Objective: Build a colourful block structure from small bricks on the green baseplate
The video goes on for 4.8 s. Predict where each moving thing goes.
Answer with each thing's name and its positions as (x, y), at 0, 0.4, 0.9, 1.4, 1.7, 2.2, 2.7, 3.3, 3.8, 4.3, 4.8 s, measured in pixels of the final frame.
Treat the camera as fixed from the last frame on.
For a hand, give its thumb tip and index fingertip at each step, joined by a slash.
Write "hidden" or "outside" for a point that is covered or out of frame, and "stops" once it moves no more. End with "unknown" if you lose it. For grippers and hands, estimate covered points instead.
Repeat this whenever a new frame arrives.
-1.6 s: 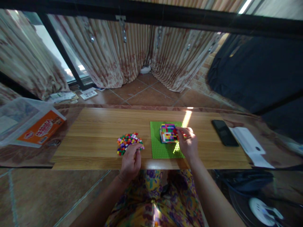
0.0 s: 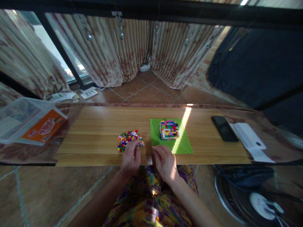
left hand: (138, 148)/(142, 143) (137, 148)/(141, 141) (142, 149)/(145, 143) (143, 149)/(145, 147) stops
right hand: (157, 151)/(151, 148) (143, 146)/(143, 144) (147, 146)/(142, 147) (155, 144)/(151, 143) (181, 131)/(178, 130) (178, 128)/(176, 127) (177, 127)/(176, 127) (176, 126)/(177, 126) (176, 126)/(178, 126) (177, 127)/(178, 128) (151, 148)/(145, 144)

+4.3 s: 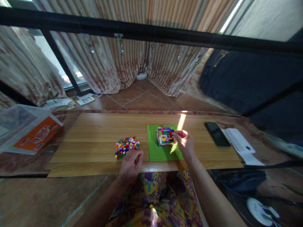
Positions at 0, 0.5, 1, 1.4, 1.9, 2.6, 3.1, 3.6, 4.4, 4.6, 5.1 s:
small yellow brick: (143, 153) (142, 153) (142, 153) (174, 137) (173, 136) hidden hidden hidden hidden hidden hidden
left hand: (141, 155)/(144, 154) (140, 156)/(144, 153) (140, 156)/(143, 151) (141, 156)/(144, 154) (141, 156)/(144, 154) (142, 156)/(144, 154) (142, 156)/(145, 154) (142, 157)/(145, 154) (133, 161)/(132, 152) (132, 161)/(133, 157) (133, 156)/(135, 156)
right hand: (173, 133)/(174, 135) (149, 155)/(143, 150) (145, 155)/(141, 154) (174, 138)/(173, 139) (174, 134)/(174, 137) (175, 133)/(173, 139) (174, 131)/(173, 138) (174, 131)/(173, 138) (187, 142)/(184, 144) (185, 142)/(183, 143) (185, 144)/(183, 143)

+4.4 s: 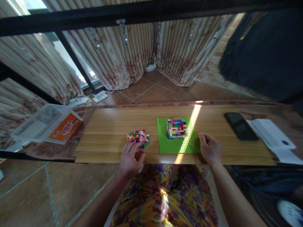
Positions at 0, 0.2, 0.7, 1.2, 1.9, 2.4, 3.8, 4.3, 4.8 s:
left hand: (143, 152)/(142, 144) (143, 152)/(143, 149) (143, 147)/(145, 147) (166, 131)/(168, 131) (170, 127)/(170, 127) (170, 127)/(170, 128) (129, 147)/(132, 143) (133, 140)/(135, 140) (152, 131)/(154, 132)

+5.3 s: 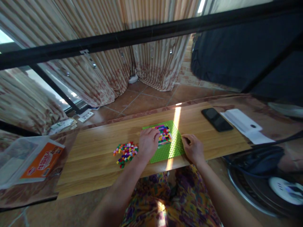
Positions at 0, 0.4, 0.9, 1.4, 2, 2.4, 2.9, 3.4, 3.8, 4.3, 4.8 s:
left hand: (158, 135)/(160, 135) (157, 135)/(158, 137) (158, 136)/(159, 138) (128, 151)/(131, 148) (124, 152)/(126, 151) (140, 143)/(144, 142) (161, 135)/(163, 136) (159, 135)/(161, 136) (160, 135)/(161, 138) (140, 146)/(142, 143) (131, 154)/(133, 153)

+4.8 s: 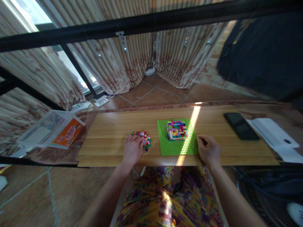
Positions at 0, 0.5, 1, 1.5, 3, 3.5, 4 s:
small light pink brick: hidden hidden hidden (143, 135) (179, 126) hidden hidden
left hand: (143, 142)/(145, 142) (140, 139)/(142, 140) (138, 136)/(140, 135) (142, 138)/(145, 138) (177, 129)/(182, 129) (179, 128)/(181, 129) (178, 129)/(180, 132)

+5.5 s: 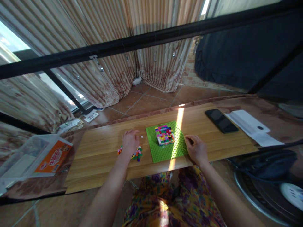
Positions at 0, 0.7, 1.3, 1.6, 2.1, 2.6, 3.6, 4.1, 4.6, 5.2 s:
small white brick: (142, 137) (159, 134) hidden hidden hidden hidden hidden hidden hidden hidden
left hand: (136, 136)/(140, 132) (156, 135)/(159, 135) (166, 134)/(169, 137) (166, 134)/(168, 134) (166, 135)/(167, 137) (166, 137)/(167, 137) (132, 148)/(131, 141) (137, 147)/(138, 141) stops
right hand: (186, 138)/(183, 139) (186, 138)/(183, 138) (186, 138)/(183, 138) (186, 138)/(183, 138) (186, 138)/(183, 138) (186, 139)/(183, 138) (145, 155)/(140, 154) (143, 152)/(140, 151) (144, 152)/(141, 152) (146, 151)/(141, 150)

